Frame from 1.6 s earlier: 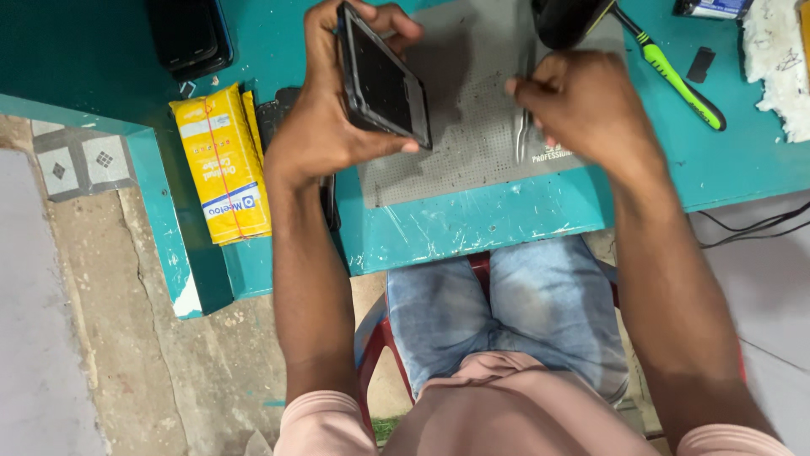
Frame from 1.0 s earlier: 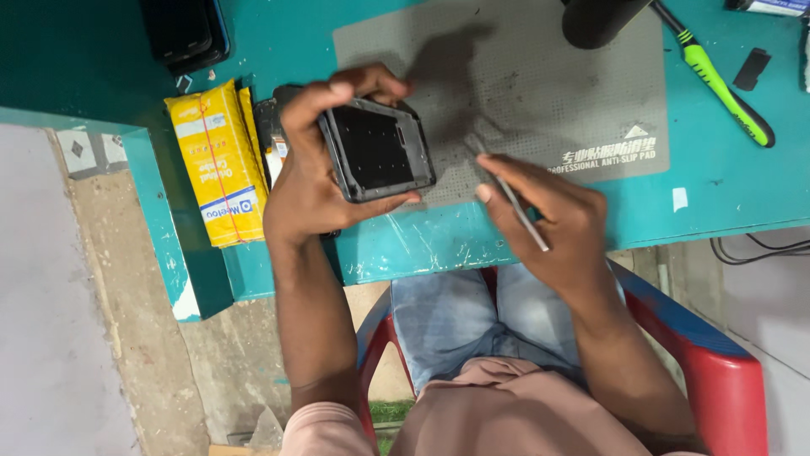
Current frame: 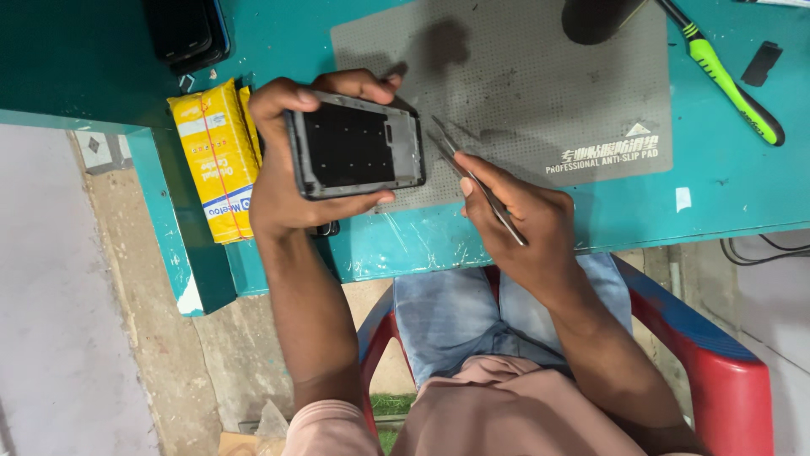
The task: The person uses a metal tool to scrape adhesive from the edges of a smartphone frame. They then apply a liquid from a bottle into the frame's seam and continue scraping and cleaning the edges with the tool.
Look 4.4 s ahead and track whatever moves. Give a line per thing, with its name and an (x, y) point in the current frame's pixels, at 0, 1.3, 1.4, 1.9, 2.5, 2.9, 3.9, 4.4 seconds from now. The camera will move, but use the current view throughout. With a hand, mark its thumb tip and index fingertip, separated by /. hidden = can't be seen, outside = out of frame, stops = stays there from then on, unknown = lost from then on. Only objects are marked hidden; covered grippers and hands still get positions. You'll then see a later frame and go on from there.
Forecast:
black and silver smartphone frame: (357, 146) (334, 183) (334, 183) (328, 182) (325, 172) (348, 122) (397, 117) (400, 119)
metal tweezers: (478, 185) (548, 296) (549, 296) (549, 287) (591, 253) (624, 278) (508, 194) (501, 188)
left hand: (398, 199)/(313, 103) (288, 223)/(266, 46) (284, 222)/(265, 45) (266, 223)/(263, 46) (290, 226)/(284, 66) (400, 187)/(299, 55) (448, 186)/(339, 59) (441, 188)/(341, 56)
right hand: (465, 186)/(463, 153) (458, 227)/(476, 224) (457, 226)/(477, 223) (460, 221)/(481, 210) (625, 210)/(560, 211) (570, 240)/(567, 236) (488, 182)/(494, 154) (482, 184)/(488, 150)

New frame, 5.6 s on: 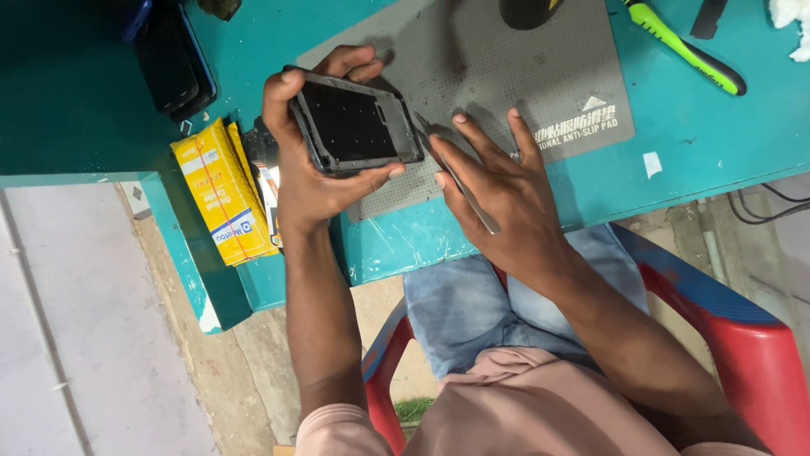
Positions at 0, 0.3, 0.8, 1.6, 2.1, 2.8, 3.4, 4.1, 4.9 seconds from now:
metal tweezers: (458, 181) (450, 188) (474, 151) (468, 168) (468, 167) (470, 165) (458, 152) (452, 154) (461, 163)
right hand: (440, 186)/(437, 142) (437, 194)/(435, 148) (447, 150)/(442, 123) (441, 163)/(439, 132) (440, 163)/(439, 132) (440, 164)/(441, 132) (434, 148)/(431, 119) (433, 150)/(427, 122) (438, 158)/(432, 132)

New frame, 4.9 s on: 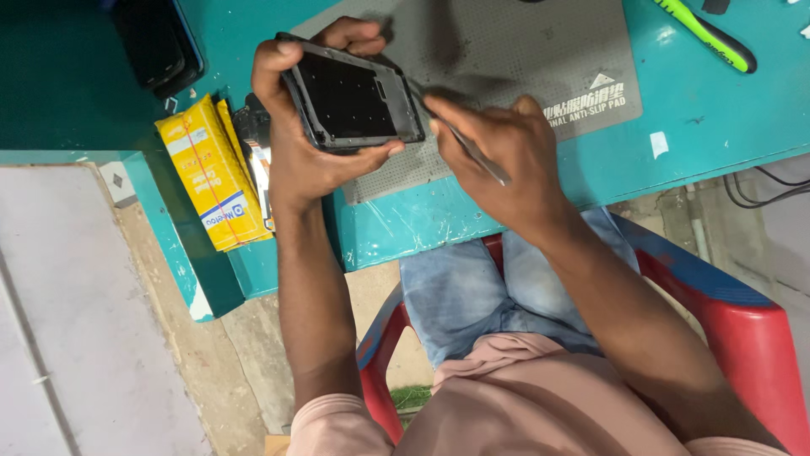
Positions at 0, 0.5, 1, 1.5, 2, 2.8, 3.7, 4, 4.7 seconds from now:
metal tweezers: (461, 137) (462, 142) (473, 168) (481, 193) (485, 174) (484, 185) (458, 122) (459, 113) (461, 110)
right hand: (437, 131)/(431, 104) (440, 141)/(432, 112) (445, 159)/(437, 129) (450, 177)/(443, 147) (456, 169)/(450, 141) (455, 179)/(449, 149) (433, 114)/(426, 86) (432, 109)/(427, 77) (433, 107)/(428, 73)

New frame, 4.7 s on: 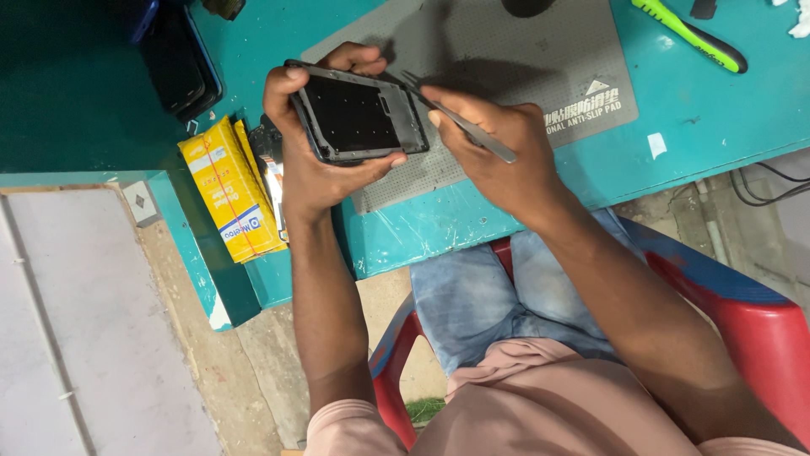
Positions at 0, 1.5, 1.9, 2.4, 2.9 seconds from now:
black and silver smartphone frame: (357, 114) (350, 115) (353, 118) (342, 124) (319, 95)
metal tweezers: (461, 122) (499, 43) (434, 44) (421, 67) (418, 76)
left hand: (414, 167)/(310, 80) (408, 163)/(300, 72) (406, 170)/(299, 80) (399, 164)/(279, 77) (366, 153)/(331, 64)
right hand: (434, 119)/(428, 88) (438, 84)/(445, 73) (414, 77)/(425, 53) (409, 84)/(414, 75) (403, 100)/(410, 86)

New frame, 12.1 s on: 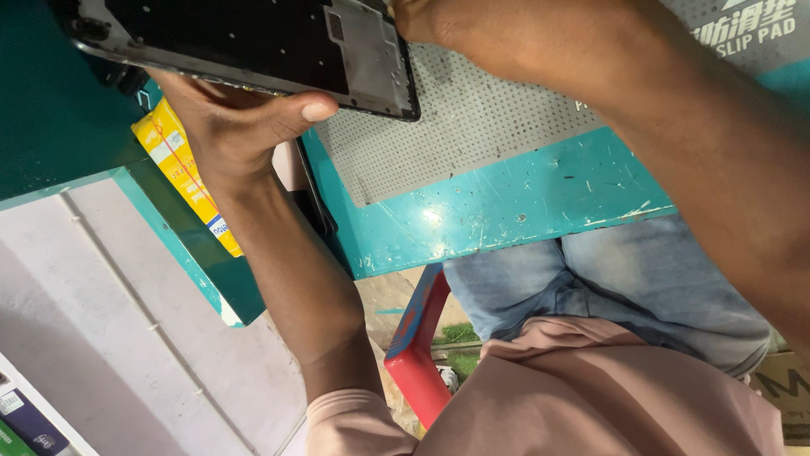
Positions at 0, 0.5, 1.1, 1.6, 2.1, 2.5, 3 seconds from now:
black and silver smartphone frame: (247, 38) (271, 40) (274, 40) (272, 38) stops
left hand: (323, 112)/outside (339, 120)/(224, 11) (347, 124)/(256, 11) (347, 128)/(251, 9) (351, 121)/(274, 3) (346, 119)/(286, 13) (348, 119)/(281, 6)

